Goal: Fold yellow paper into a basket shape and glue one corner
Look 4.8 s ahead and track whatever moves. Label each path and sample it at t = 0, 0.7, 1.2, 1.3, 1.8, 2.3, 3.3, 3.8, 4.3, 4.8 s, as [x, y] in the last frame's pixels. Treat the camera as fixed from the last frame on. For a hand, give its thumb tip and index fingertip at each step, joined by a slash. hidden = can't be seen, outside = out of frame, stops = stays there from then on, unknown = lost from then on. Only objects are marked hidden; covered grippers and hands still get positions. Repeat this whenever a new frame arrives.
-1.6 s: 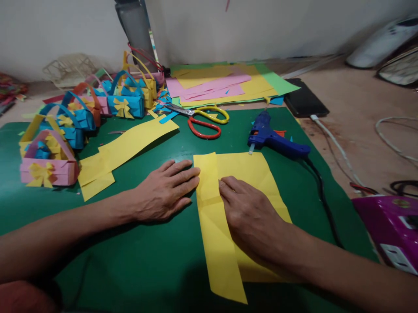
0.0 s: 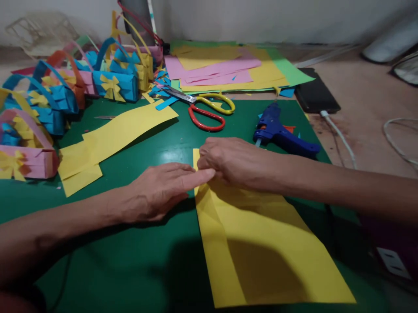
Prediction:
creased yellow paper sheet: [255, 224] [256, 230] [257, 227] [257, 227] [257, 226] [259, 228] [251, 219] [254, 219] [261, 227] [259, 232]
left hand: [187, 191]/[210, 174] [197, 179]/[205, 185] [210, 196]/[201, 191] [210, 197]/[201, 191] [210, 197]/[198, 194] [202, 189]/[211, 174] [202, 199]/[206, 190] [202, 195]/[202, 190] [198, 187]/[205, 185] [198, 175]/[219, 176]
right hand: [212, 168]/[213, 175] [223, 166]/[212, 172] [226, 157]/[216, 163] [226, 157]/[214, 161] [227, 153]/[212, 158] [227, 159]/[216, 162] [224, 172]/[222, 169] [218, 169]/[218, 174] [222, 167]/[221, 175] [221, 168]/[218, 170]

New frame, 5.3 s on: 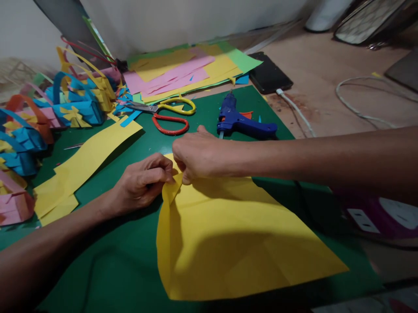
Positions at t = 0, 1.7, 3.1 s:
left hand: [170, 179]/[176, 185] [165, 205]/[179, 191] [152, 213]/[160, 239]
right hand: [190, 177]/[184, 170] [184, 181]/[186, 172] [178, 186]/[188, 174]

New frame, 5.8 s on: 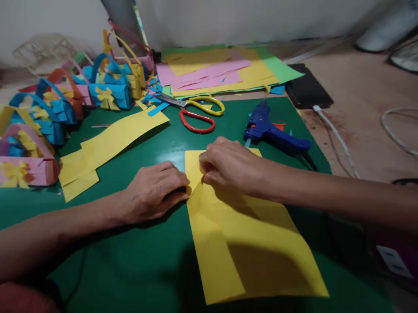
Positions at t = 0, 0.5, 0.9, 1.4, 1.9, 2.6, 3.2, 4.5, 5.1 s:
creased yellow paper sheet: [247, 224] [232, 226] [226, 224] [222, 226] [226, 220] [230, 221] [241, 223] [255, 211] [257, 212]
left hand: [188, 193]/[188, 188] [182, 207]/[178, 205] [177, 209]/[184, 204] [181, 215]/[191, 208] [185, 234]/[186, 230] [185, 190]/[187, 189] [186, 189]/[191, 178] [189, 180]/[193, 180] [190, 181]/[195, 181]
right hand: [211, 175]/[213, 176] [211, 174]/[207, 179] [206, 179]/[210, 186] [201, 181]/[205, 186] [211, 170]/[196, 176] [204, 174]/[197, 183] [207, 170]/[205, 177] [221, 167]/[216, 173] [221, 167]/[221, 174]

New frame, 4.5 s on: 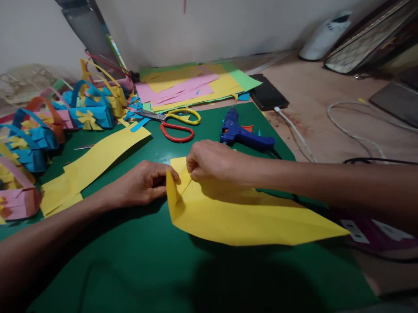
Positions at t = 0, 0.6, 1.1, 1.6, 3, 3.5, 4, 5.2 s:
creased yellow paper sheet: [235, 207] [237, 207] [232, 207] [230, 209] [235, 249] [231, 245] [233, 232] [226, 260]
left hand: [173, 187]/[178, 187] [174, 188]/[180, 187] [172, 183]/[179, 186] [170, 187]/[174, 190] [170, 204]/[175, 210] unknown
right hand: [202, 171]/[198, 177] [202, 170]/[202, 177] [195, 175]/[196, 180] [196, 175]/[194, 182] [189, 188]/[198, 196] [185, 200]/[191, 199] [178, 203]/[176, 180] [184, 224]/[159, 179]

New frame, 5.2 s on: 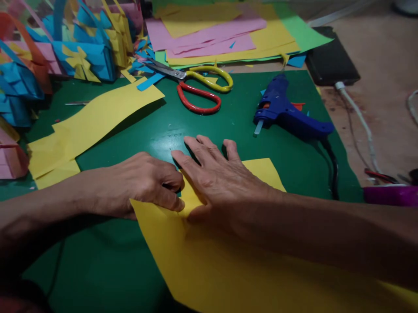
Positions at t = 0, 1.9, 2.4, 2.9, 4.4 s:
creased yellow paper sheet: [248, 265] [257, 225] [257, 230] [256, 227] [246, 271]
left hand: [175, 208]/[175, 210] [179, 203]/[184, 206] [185, 193]/[179, 199] [171, 184]/[178, 195] [183, 200]/[174, 214]
right hand: [195, 211]/[170, 157] [217, 187]/[213, 197] unknown

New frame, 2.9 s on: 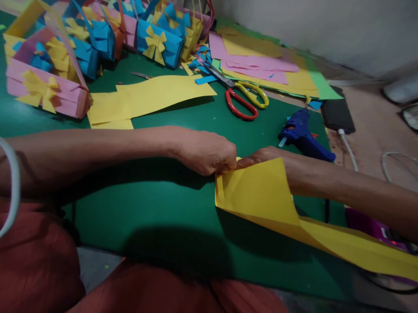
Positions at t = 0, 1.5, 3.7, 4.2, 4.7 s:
creased yellow paper sheet: [284, 209] [270, 239] [262, 241] [268, 234] [274, 244]
left hand: [211, 166]/[213, 176] [224, 179]/[213, 188] [219, 185]/[212, 188] [228, 184]/[218, 190] [215, 191]/[213, 195]

